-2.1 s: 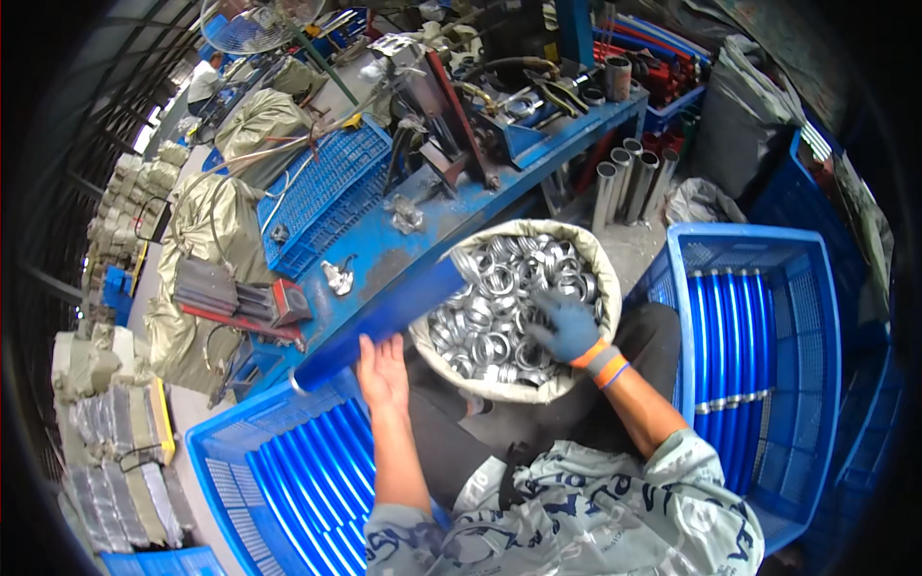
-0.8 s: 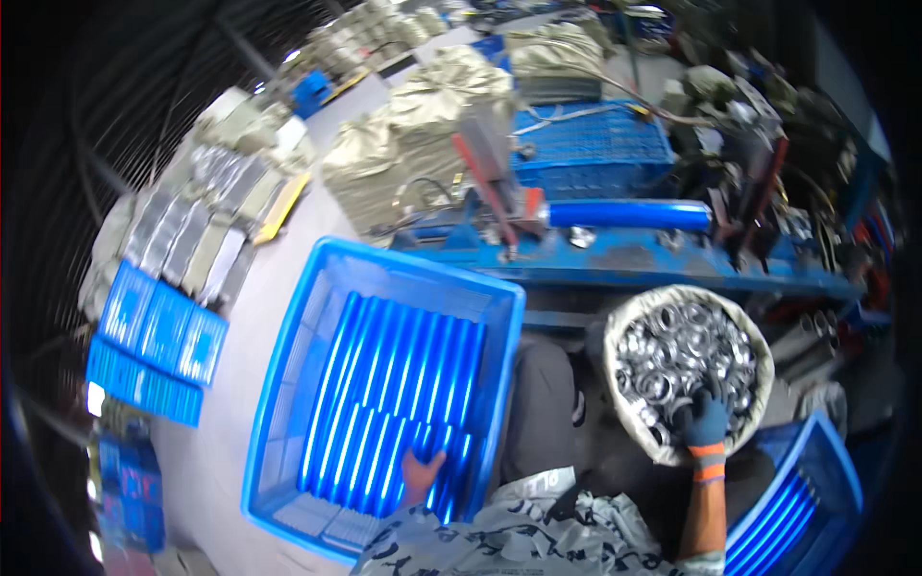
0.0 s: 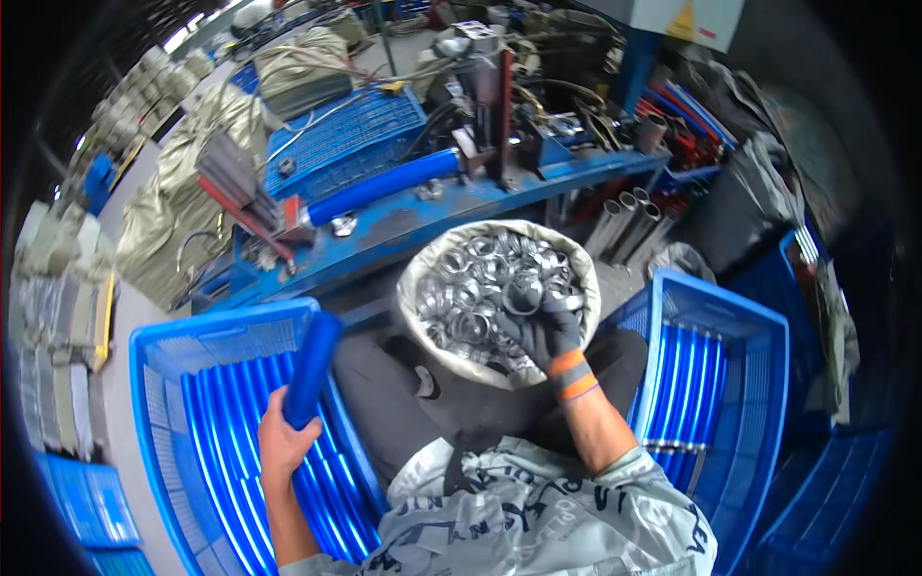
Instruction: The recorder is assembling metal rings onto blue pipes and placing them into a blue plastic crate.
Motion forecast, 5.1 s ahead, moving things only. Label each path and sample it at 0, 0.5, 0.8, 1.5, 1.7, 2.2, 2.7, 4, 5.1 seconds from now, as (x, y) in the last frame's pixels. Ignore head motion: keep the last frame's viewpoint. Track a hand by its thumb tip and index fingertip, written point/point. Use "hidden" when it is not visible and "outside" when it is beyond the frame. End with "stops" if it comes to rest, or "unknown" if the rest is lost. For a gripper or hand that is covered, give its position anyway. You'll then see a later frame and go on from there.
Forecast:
blue pipe: (383, 183) (383, 183) (383, 183) (383, 183) (383, 183) (383, 183) (383, 183) (756, 330) (747, 402)
blue pipe: (305, 382) (393, 370) (394, 374) (349, 354) (390, 356) (397, 359) (381, 348) (393, 178) (401, 178)
metal ring: (521, 295) (517, 326) (510, 331) (196, 295) (257, 361) (257, 373) (269, 372) (304, 214) hidden
metal ring: hidden (552, 364) (538, 370) (537, 323) (542, 320) (534, 334) (511, 305) (475, 140) hidden
left hand: (320, 420)/(294, 389) (385, 396)/(386, 350) (382, 397)/(387, 351) (338, 352)/(338, 325) (346, 355)/(357, 333) (357, 364)/(368, 339) (346, 353)/(360, 331) (389, 169)/(389, 177) (313, 297)/(310, 294)
right hand: (553, 294)/(520, 282) (531, 357)/(519, 291) (518, 364)/(505, 301) (544, 316)/(527, 317) (562, 328)/(530, 318) (532, 354)/(532, 304) (522, 321)/(510, 282) (747, 358)/(726, 331) (726, 444)/(753, 432)

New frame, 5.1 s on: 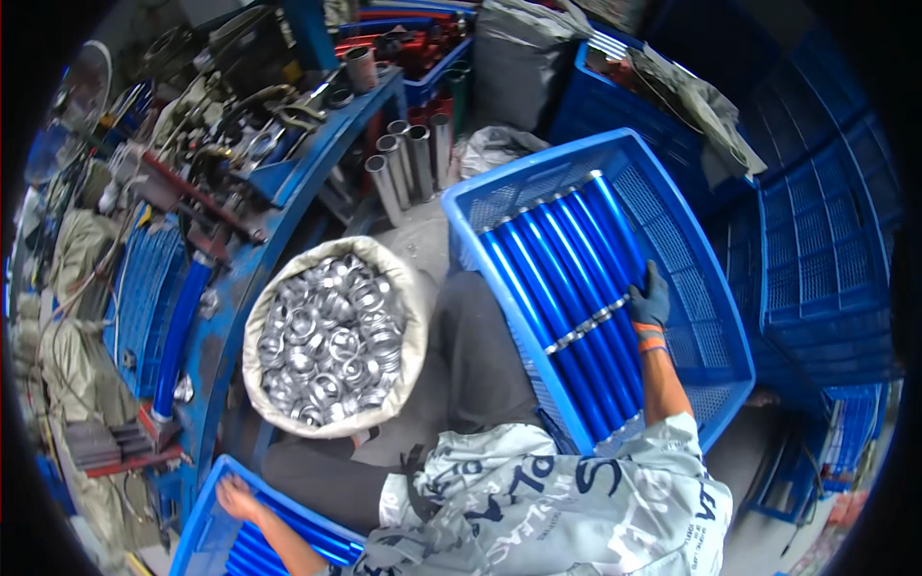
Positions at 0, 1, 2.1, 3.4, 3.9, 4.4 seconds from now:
blue pipe: hidden hidden (284, 489) (281, 504) (268, 526) (273, 510)
metal ring: hidden hidden (309, 405) (277, 433) outside outside
metal ring: hidden hidden hidden hidden (313, 393) (310, 427)
left hand: (222, 477)/(219, 474) (391, 575)/outside (295, 502)/(263, 481) (296, 518)/(260, 497) (249, 547)/(244, 524) (257, 541)/(253, 516)
right hand: (635, 289)/(653, 261) (573, 192)/(581, 176) (347, 381)/(340, 386) (313, 416)/(277, 380) (327, 416)/(307, 403) (322, 448)/(287, 405)

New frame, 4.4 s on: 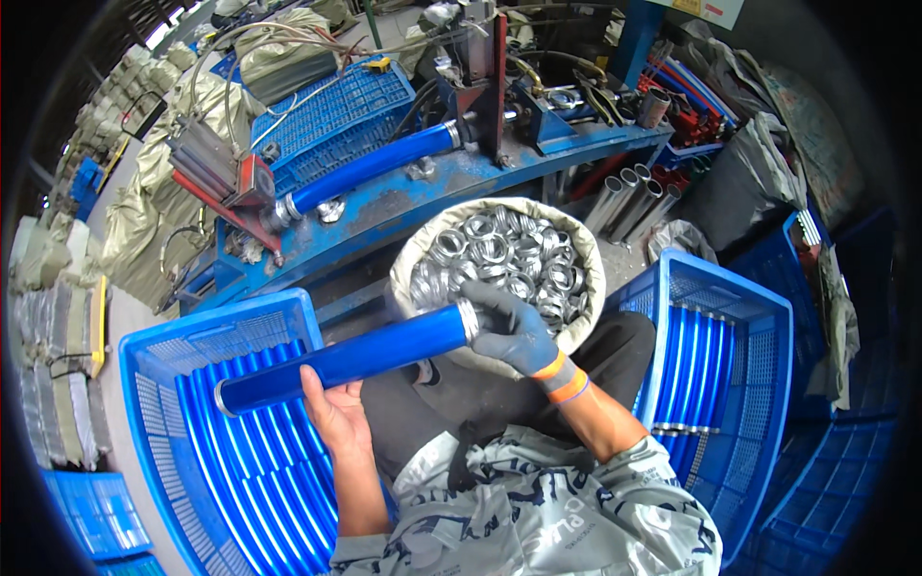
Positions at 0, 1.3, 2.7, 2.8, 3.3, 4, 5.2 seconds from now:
blue pipe: (370, 164) (652, 31) (708, 479) (695, 476) hidden hidden hidden
blue pipe: (349, 360) (363, 163) (374, 159) stops
blue pipe: hidden hidden hidden hidden hidden (323, 507) (390, 385)
metal ring: (223, 397) (264, 199) hidden hidden hidden (288, 207) (288, 207)
metal ring: (468, 321) (461, 124) hidden hidden hidden (450, 135) (450, 135)
left hand: (304, 372)/(314, 348) (352, 163)/(354, 167) (332, 386)/(349, 376) (381, 437)/(384, 424) (386, 499)/(375, 494) (332, 494)/(312, 489) (389, 401)/(383, 356)
right hand: (475, 345)/(468, 288) (588, 123)/(622, 66) (706, 513)/(717, 514) (684, 495)/(695, 497) (714, 354)/(727, 337) (484, 331)/(473, 309) (515, 313)/(507, 270)

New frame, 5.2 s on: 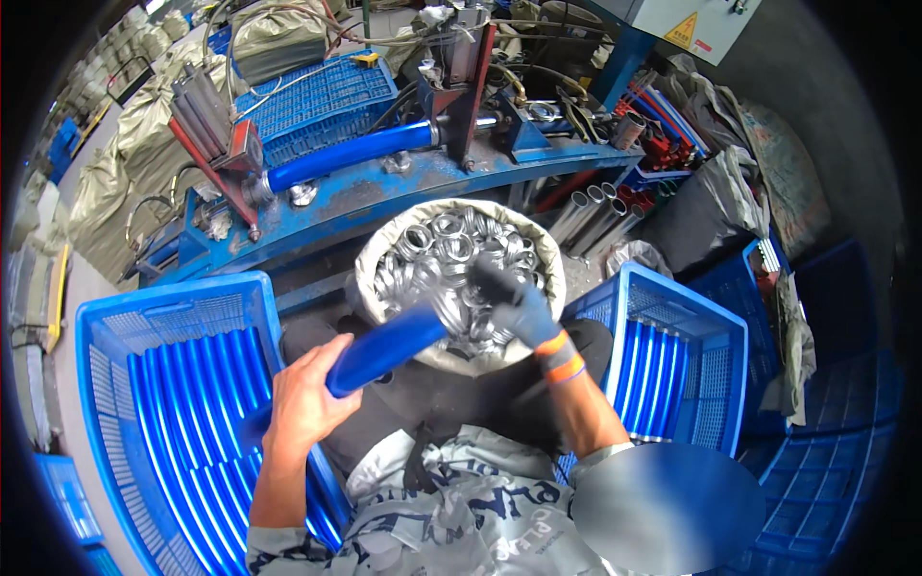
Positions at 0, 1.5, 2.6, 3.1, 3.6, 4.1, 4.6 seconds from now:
blue pipe: (350, 153) (350, 153) (680, 83) (696, 391) (649, 485) (652, 482) hidden
blue pipe: (353, 369) (328, 334) (351, 164) (352, 153) stops
metal ring: (448, 310) (200, 369) (238, 203) (256, 186) hidden hidden hidden
metal ring: hidden (455, 294) (458, 128) (441, 132) hidden hidden hidden
left hand: (352, 386)/(349, 338) (295, 343)/(308, 323) (335, 165)/(335, 164) (344, 147)/(345, 163) (285, 203)/(291, 203) (257, 333)/(254, 335) (294, 487)/(271, 484)
right hand: (482, 307)/(476, 265) (461, 318)/(456, 274) (593, 144)/(606, 104) (676, 429)/(697, 410) (634, 522)/(646, 521) (636, 516)/(651, 514) (644, 382)/(649, 372)

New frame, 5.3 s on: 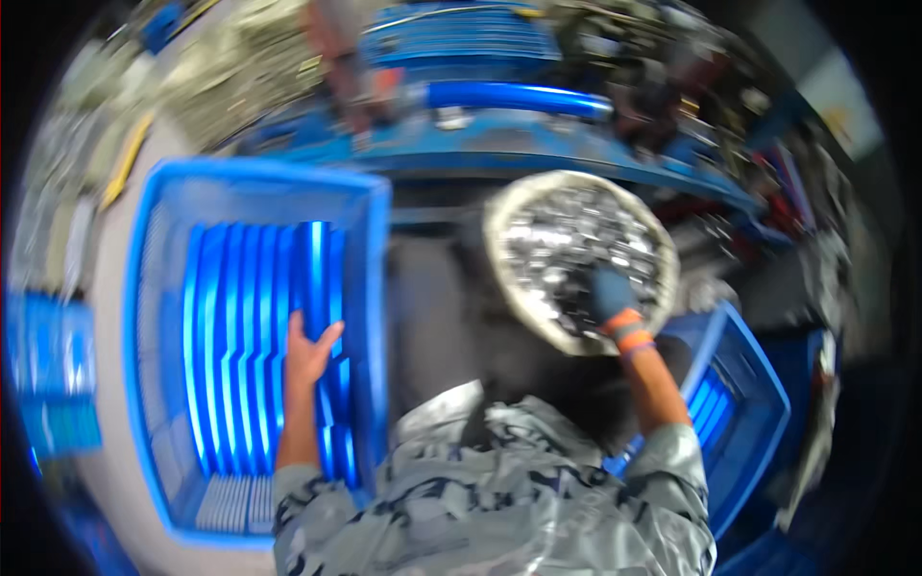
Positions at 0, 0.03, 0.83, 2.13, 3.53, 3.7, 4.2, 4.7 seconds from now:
blue pipe: (511, 96) (511, 96) (511, 96) (511, 96) (511, 96) (511, 96) (498, 88) (519, 35)
blue pipe: (314, 324) (312, 308) (533, 288) (429, 262) (462, 268) (455, 259) (394, 178) (362, 130)
metal ring: hidden hidden (443, 81) (443, 81) (443, 81) (443, 81) (420, 66) outside
metal ring: hidden hidden (640, 291) (229, 173) (284, 261) (285, 254) (228, 161) (258, 119)
metal ring: hidden hidden hidden (572, 269) (589, 276) (586, 262) (574, 200) (500, 150)
left hand: (332, 340)/(304, 322) (337, 325)/(306, 304) (476, 311)/(499, 262) (383, 261)/(387, 224) (403, 270)/(418, 248) (396, 259)/(413, 238) (409, 196)/(399, 175) (441, 142)/(407, 123)
right hand: (579, 288)/(581, 277) (578, 285)/(577, 274) (632, 311)/(632, 282) (568, 278)/(578, 246) (580, 303)/(586, 256) (579, 292)/(582, 243) (550, 103)/(560, 74) (595, 79)/(603, 43)

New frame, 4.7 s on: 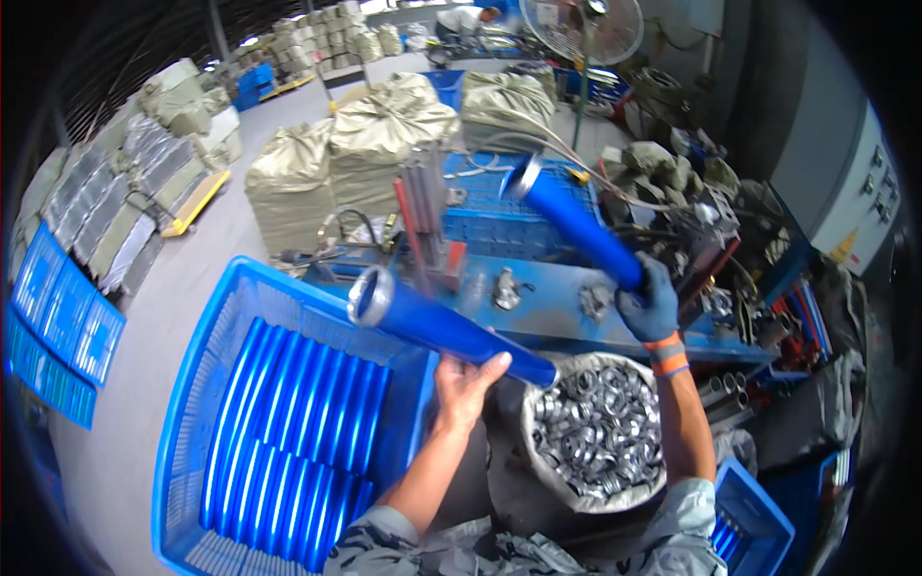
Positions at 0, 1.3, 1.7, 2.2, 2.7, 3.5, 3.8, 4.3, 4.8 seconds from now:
blue pipe: (583, 230) outside outside hidden hidden hidden hidden hidden hidden
blue pipe: (454, 336) (565, 293) (562, 276) stops
blue pipe: hidden hidden hidden hidden (355, 521) (522, 444) (524, 458) (514, 452) (440, 428)
metal ring: (524, 176) outside outside hidden hidden hidden hidden hidden hidden
metal ring: (370, 297) hidden hidden hidden (500, 284) stops
metal ring: (555, 377) hidden hidden hidden (644, 298) stops
metal ring: hidden hidden hidden hidden hidden (634, 448) (627, 459) (599, 441) (306, 346)
left hand: (511, 354)/(487, 328) (577, 309)/(583, 330) (483, 300)/(480, 294) (362, 486)/(355, 486) (365, 542)/(347, 528) (486, 460)/(506, 425) (485, 474)/(516, 438) (484, 470)/(503, 433) (444, 437)/(443, 400)
right hand: (639, 291)/(650, 258) outside outside outside/(720, 575) (581, 430)/(597, 400) (641, 461)/(629, 449) (620, 483)/(634, 443) (608, 453)/(614, 420) (588, 407)/(596, 394)

